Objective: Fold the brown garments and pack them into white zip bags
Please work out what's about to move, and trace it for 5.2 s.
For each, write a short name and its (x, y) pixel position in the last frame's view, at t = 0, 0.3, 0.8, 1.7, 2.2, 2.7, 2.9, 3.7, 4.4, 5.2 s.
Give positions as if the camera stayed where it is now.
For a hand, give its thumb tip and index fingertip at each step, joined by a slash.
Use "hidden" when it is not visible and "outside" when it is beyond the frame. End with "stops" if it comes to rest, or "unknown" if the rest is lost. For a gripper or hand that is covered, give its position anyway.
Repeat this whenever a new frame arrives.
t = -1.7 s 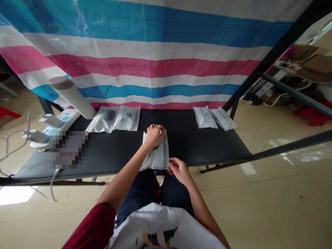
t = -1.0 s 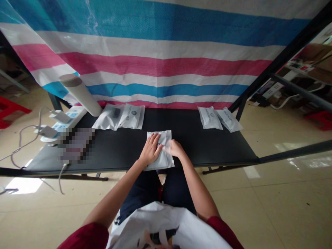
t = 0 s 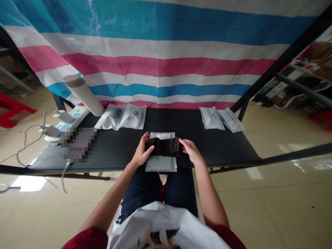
dark brown garment: (165, 147) (161, 146) (165, 148) (166, 137) (166, 144) (159, 151) stops
left hand: (153, 146)/(149, 133) (148, 150)/(140, 138) (145, 148)/(147, 150) (151, 142)/(150, 144) (165, 150)/(161, 143) (128, 152)/(126, 153) (148, 153)/(142, 143) (131, 145)/(131, 141) (126, 145)/(123, 143) (135, 142)/(132, 146)
right hand: (179, 140)/(178, 145) (179, 147)/(178, 142) (183, 153)/(181, 146) (186, 138)/(184, 137) (176, 143)/(176, 139) (181, 146)/(180, 142) (174, 150)/(177, 139) (184, 145)/(182, 143) unknown

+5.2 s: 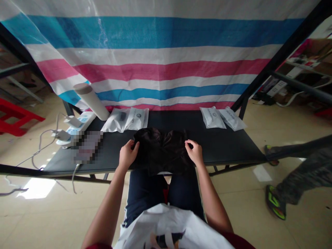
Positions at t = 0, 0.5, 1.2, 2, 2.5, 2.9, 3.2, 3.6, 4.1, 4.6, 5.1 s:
dark brown garment: (163, 150) (169, 151) (168, 153) (168, 144) (167, 143) (167, 142) (167, 146) (168, 153) (168, 151) (169, 143) (171, 153)
left hand: (139, 143)/(137, 146) (160, 149)/(160, 145) (145, 168)/(153, 161) (149, 142)/(143, 138) (152, 143)/(150, 141) (151, 143)/(151, 140) (148, 148)/(152, 143) (142, 154)/(148, 155) (151, 155)/(147, 145) (156, 151)/(152, 144) (173, 174)/(171, 167)
right hand: (187, 144)/(184, 143) (188, 143)/(185, 142) (195, 171)/(185, 160) (187, 144)/(191, 139) (180, 142)/(182, 139) (184, 143)/(184, 142) (188, 148)/(184, 146) (192, 154)/(187, 158) (187, 151)/(190, 144) (190, 133)/(192, 130) (167, 133)/(167, 131)

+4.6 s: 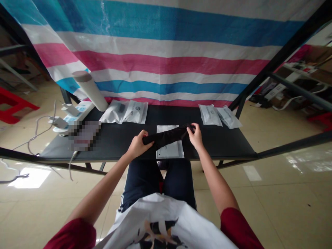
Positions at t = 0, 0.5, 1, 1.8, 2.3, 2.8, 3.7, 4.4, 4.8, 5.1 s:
white zip bag: (169, 144) (169, 144) (169, 144) (169, 144) (169, 144) (169, 137) (163, 143) (159, 140) (159, 137) (163, 139)
dark brown garment: (167, 136) (168, 146) (167, 143) (169, 138) (169, 134) (169, 131) (175, 134) (178, 143) (174, 141) (171, 138)
left hand: (153, 143)/(150, 137) (169, 165)/(167, 159) (159, 169)/(169, 163) (167, 140)/(164, 134) (165, 143)/(161, 135) (168, 148)/(168, 143) (176, 153)/(172, 151) (167, 142)/(167, 144) (167, 140)/(167, 144) (168, 139)/(168, 143)
right hand: (187, 128)/(189, 125) (164, 127)/(165, 125) (165, 127)/(166, 124) (178, 140)/(176, 138) (170, 141)/(167, 135) (172, 125)/(171, 124) (175, 134)/(178, 134) (180, 143)/(178, 142) (170, 137)/(171, 137) (167, 140)/(171, 145)

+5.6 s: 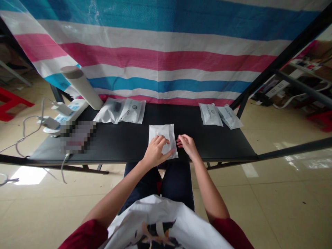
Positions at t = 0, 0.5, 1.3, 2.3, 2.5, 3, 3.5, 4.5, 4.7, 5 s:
white zip bag: (162, 142) (161, 142) (161, 153) (118, 106) stops
white zip bag: (210, 115) (210, 115) (210, 115) (210, 115) (210, 115) (210, 114) (191, 116) (161, 142) stops
left hand: (174, 151)/(170, 145) (174, 155)/(174, 154) (169, 171)/(173, 169) (123, 115)/(125, 109) (126, 119)/(126, 110) (130, 135)/(124, 122) (130, 135)/(124, 123) (169, 125)/(168, 128) stops
right hand: (178, 136)/(178, 140) (173, 151)/(179, 153) (172, 133)/(177, 135) (186, 139)/(187, 140) (188, 138)/(189, 138) (212, 124)/(221, 119) (183, 136)/(187, 127) (167, 148)/(167, 144) (173, 128)/(173, 128) (171, 126)/(170, 130)

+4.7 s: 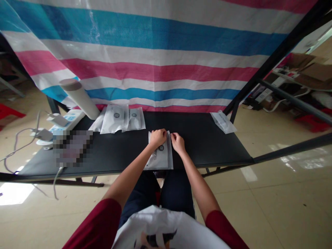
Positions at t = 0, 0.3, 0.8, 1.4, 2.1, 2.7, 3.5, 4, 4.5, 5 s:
white zip bag: (159, 151) (160, 151) (158, 151) (156, 152) (158, 153) (162, 167) stops
dark brown garment: hidden hidden hidden hidden hidden (169, 149) (160, 143) (161, 149) (162, 151) (157, 150)
left hand: (166, 132)/(166, 134) (165, 133)/(166, 134) (165, 132)/(166, 133) (163, 150)/(160, 137) (167, 154)/(165, 140) (156, 148)/(150, 133) (145, 151)/(146, 142) (147, 148)/(147, 150) (145, 150)/(143, 142) (143, 158)/(137, 146)
right hand: (171, 135)/(170, 135) (168, 133)/(167, 137) (170, 165)/(169, 171) (166, 150)/(163, 149) unknown

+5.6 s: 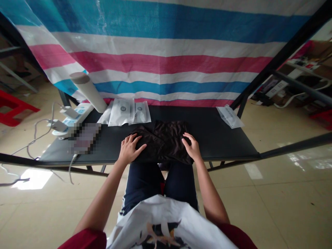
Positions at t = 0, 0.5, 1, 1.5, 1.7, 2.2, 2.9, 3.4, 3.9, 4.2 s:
dark brown garment: (162, 142) (163, 142) (163, 142) (164, 141) (172, 142) (169, 143) (168, 141) (168, 137) (169, 138) (168, 144)
left hand: (146, 146)/(142, 136) (144, 145)/(141, 137) (143, 144)/(140, 136) (140, 138)/(138, 140) (161, 136)/(161, 132) (158, 166)/(160, 150) (150, 148)/(148, 155) (154, 139)/(149, 136) (153, 142)/(154, 141) (148, 145)/(151, 146)
right hand: (183, 140)/(182, 136) (191, 137)/(186, 139) (191, 137)/(186, 140) (193, 136)/(188, 140) (193, 136)/(188, 139) (182, 156)/(181, 148) (184, 147)/(184, 152) (184, 138)/(188, 132) (184, 141)/(183, 139) (187, 143)/(183, 142)

